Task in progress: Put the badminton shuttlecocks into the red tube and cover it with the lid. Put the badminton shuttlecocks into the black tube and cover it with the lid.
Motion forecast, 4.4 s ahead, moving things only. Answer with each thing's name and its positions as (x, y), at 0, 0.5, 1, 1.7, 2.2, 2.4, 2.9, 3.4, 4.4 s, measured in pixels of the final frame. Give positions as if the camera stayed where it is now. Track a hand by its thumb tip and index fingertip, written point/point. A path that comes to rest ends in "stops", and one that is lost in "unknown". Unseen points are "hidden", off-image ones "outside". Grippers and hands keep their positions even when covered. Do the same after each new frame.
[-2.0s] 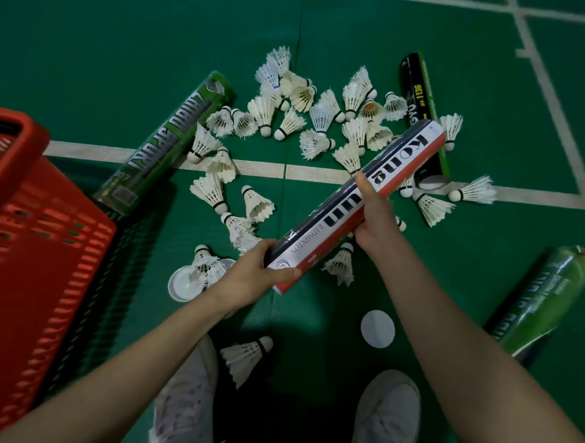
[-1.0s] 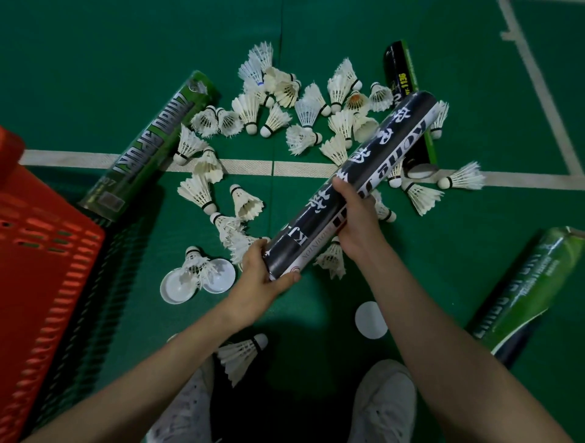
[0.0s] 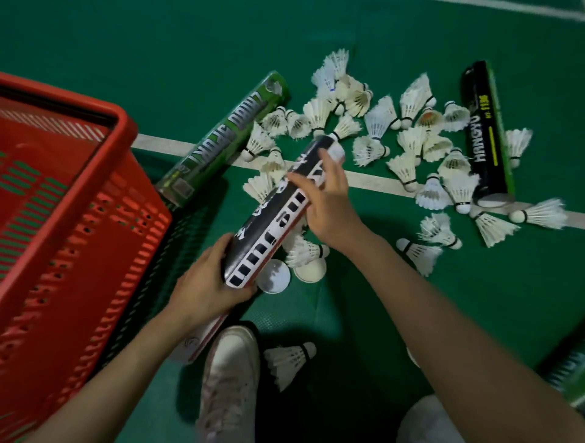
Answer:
red, white and black tube: (258, 245) (221, 266) (196, 282) (199, 210) stops
black and green tube: (487, 133) (487, 133) (487, 133) (487, 133) (487, 133) (490, 125) (494, 133) (396, 127) (343, 163)
white shuttlecock: (306, 252) (306, 252) (306, 252) (330, 234) (348, 229) stops
left hand: (261, 291)/(241, 234) (240, 268)/(210, 221) (207, 277)/(182, 250) (311, 230)/(312, 214) (393, 192)/(391, 178) (420, 190)/(417, 180) (425, 205)/(426, 196) (421, 160)/(461, 96) (360, 157)/(351, 168)
right hand: (310, 202)/(291, 167) (257, 219)/(221, 192) (250, 260)/(256, 246) (344, 224)/(340, 213) (449, 185)/(470, 165) (476, 185)/(507, 165) (479, 177)/(494, 187) (505, 142)/(488, 152) (372, 185)/(361, 182)

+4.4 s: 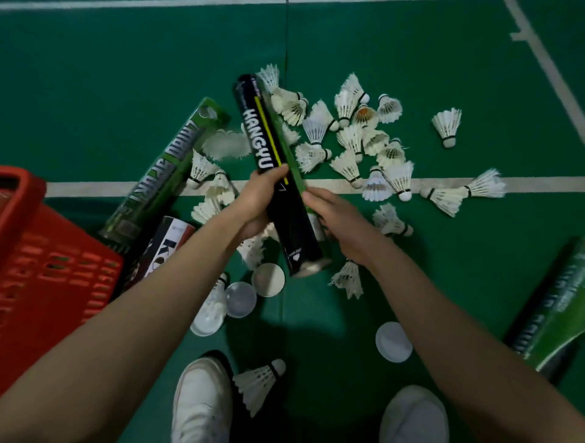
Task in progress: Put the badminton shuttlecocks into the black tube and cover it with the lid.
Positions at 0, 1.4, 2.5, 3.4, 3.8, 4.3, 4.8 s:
black and green tube: (281, 175) (202, 208) (277, 166) (280, 168) (286, 165) (288, 160) (292, 159)
white plastic lid: (239, 300) (255, 294) (348, 218) (367, 224) (376, 227) hidden hidden
left hand: (288, 168)/(288, 179) (214, 234)/(196, 221) (300, 149)/(271, 177) (312, 161)/(258, 186) (326, 162)/(269, 179) (338, 179)/(275, 171) (354, 182)/(278, 174)
right hand: (301, 194)/(291, 192) (277, 317)/(270, 308) (323, 224)/(355, 183) (376, 198)/(362, 188) (367, 200)/(360, 204) (384, 211)/(362, 206) (382, 208)/(366, 204)

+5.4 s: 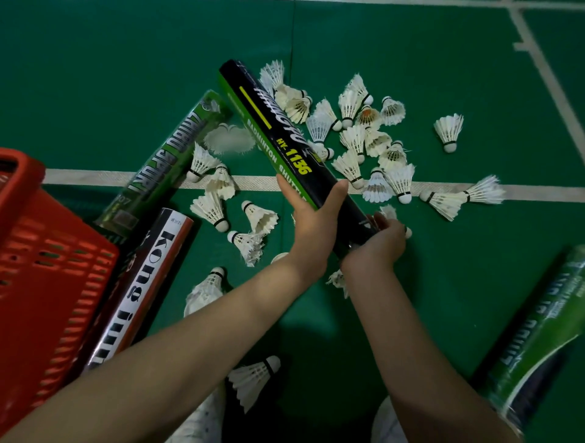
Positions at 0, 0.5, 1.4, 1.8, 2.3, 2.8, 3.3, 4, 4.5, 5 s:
black and green tube: (296, 157) (301, 178) (259, 257) (251, 269) (231, 273) (229, 272) (228, 274) (218, 292) (200, 308) (159, 334)
white shuttlecock: (395, 219) (395, 219) (395, 219) (395, 219) (395, 219) (395, 219) (383, 198) (336, 225) hidden hidden
white shuttlecock: (373, 250) (373, 250) (373, 250) (373, 250) (363, 249) (348, 259) (363, 264) (363, 264) (334, 237) hidden
left hand: (354, 178)/(284, 167) (327, 221)/(287, 177) (300, 260)/(296, 195) (306, 256)/(283, 198) (298, 264)/(283, 213) (300, 262)/(283, 213) (297, 260)/(283, 210) (279, 285)/(267, 228) (260, 301)/(246, 240) (230, 305)/(204, 250)
right hand: (375, 216)/(367, 210) (353, 201)/(345, 202) (323, 209)/(338, 209) (357, 240)/(363, 232) (364, 250)/(363, 249) (360, 234)/(354, 226) (390, 215)/(392, 205) (372, 237)/(377, 231) (341, 225)/(334, 204) (310, 224)/(313, 206)

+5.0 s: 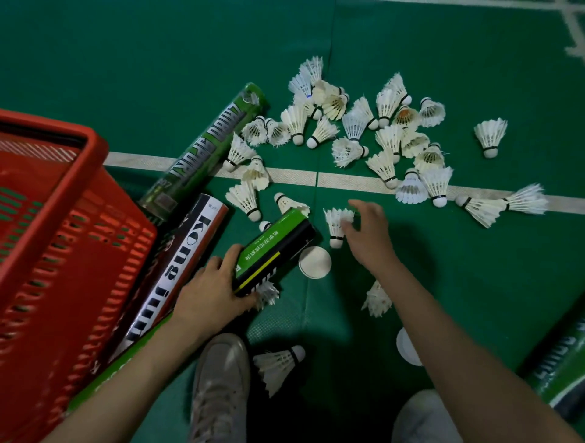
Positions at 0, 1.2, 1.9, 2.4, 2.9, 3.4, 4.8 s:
black and green tube: (197, 311) (199, 307) (210, 308) (187, 309) (187, 321) (219, 317) (181, 320)
white shuttlecock: (292, 205) (280, 207) hidden hidden hidden hidden hidden
white shuttlecock: (266, 227) (266, 227) (266, 227) (275, 231) (315, 202) (349, 245) hidden
left hand: (262, 290)/(240, 236) (242, 282)/(210, 238) (272, 297)/(251, 237) (229, 284)/(198, 239) (252, 300)/(232, 244) (289, 304)/(283, 245) (227, 302)/(195, 253)
right hand: (344, 218)/(347, 202) (287, 203)/(282, 206) (306, 191)/(308, 173) (279, 236)/(276, 222) (330, 197)/(328, 180) (372, 249)/(375, 246) (263, 302)/(250, 274)

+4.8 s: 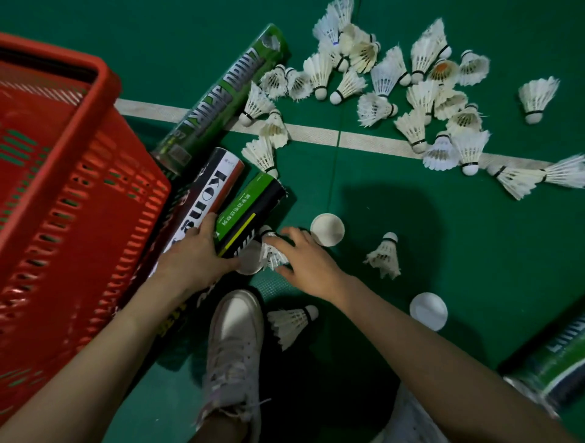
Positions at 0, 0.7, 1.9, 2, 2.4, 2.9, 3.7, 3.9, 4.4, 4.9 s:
black and green tube: (199, 274) (208, 282) (205, 286) (190, 294) (194, 306) (210, 288) (208, 251) (202, 248) (200, 244) (258, 227)
white shuttlecock: (273, 249) (365, 183) (333, 224) (315, 226) (306, 229) (322, 198) hidden hidden hidden hidden
white shuttlecock: (292, 324) (292, 324) (292, 324) (292, 324) (285, 328) (367, 176) hidden hidden hidden hidden
white shuttlecock: (261, 156) (261, 156) (261, 156) (261, 156) (261, 156) (261, 156) (261, 156) (261, 156) (286, 160) (378, 125)
left hand: (245, 259)/(212, 209) (267, 273)/(255, 212) (265, 285)/(260, 224) (253, 287)/(246, 228) (253, 293)/(241, 235) (269, 277)/(258, 218) (261, 229)/(232, 184) (244, 217)/(210, 177) (241, 217)/(208, 172) (307, 224)/(294, 164)
right hand: (280, 262)/(267, 234) (382, 183)/(373, 174) (338, 227)/(334, 228) (317, 281)/(315, 273) (297, 330)/(266, 295) (355, 174)/(373, 157) (281, 136)/(265, 153) (279, 139)/(269, 132) (284, 157)/(291, 153) (381, 128)/(378, 133)

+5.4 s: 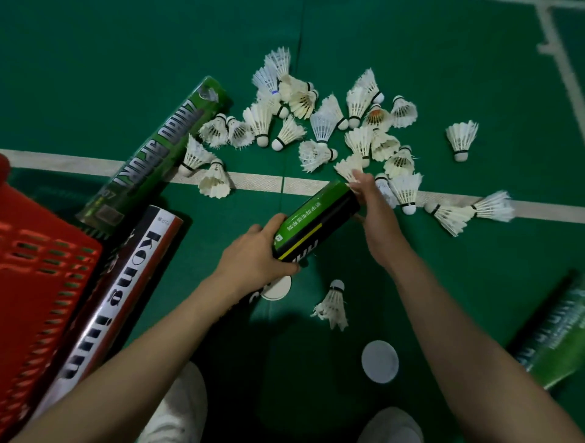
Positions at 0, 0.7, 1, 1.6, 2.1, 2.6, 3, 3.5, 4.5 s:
black and green tube: (238, 279) (215, 296) (213, 311) (216, 301) (213, 282) (208, 278) (217, 294) (205, 322) (176, 348)
bluish-white shuttlecock: (387, 190) (368, 216) (372, 224) hidden hidden hidden hidden hidden hidden
cream-white shuttlecock: (350, 167) (350, 167) (350, 167) (350, 167) (340, 170) (337, 175) (337, 215) hidden hidden
frayed white shuttlecock: (332, 305) (332, 305) (332, 305) (332, 305) (332, 305) (332, 305) (332, 305) (332, 305) (346, 283)
left hand: (300, 263)/(286, 209) (279, 290)/(274, 231) (271, 312)/(272, 244) (280, 297)/(281, 235) (271, 269)/(260, 218) (266, 265)/(253, 216) (267, 292)/(264, 230) (264, 324)/(267, 258) (245, 335)/(242, 273)
right hand: (366, 173)/(346, 170) (382, 210)/(383, 205) (378, 223)/(382, 200) (338, 207)/(322, 201) (335, 192)/(328, 159) (337, 183)/(341, 184) (343, 203)/(337, 212) (341, 242)/(323, 243) (359, 280)/(348, 276)

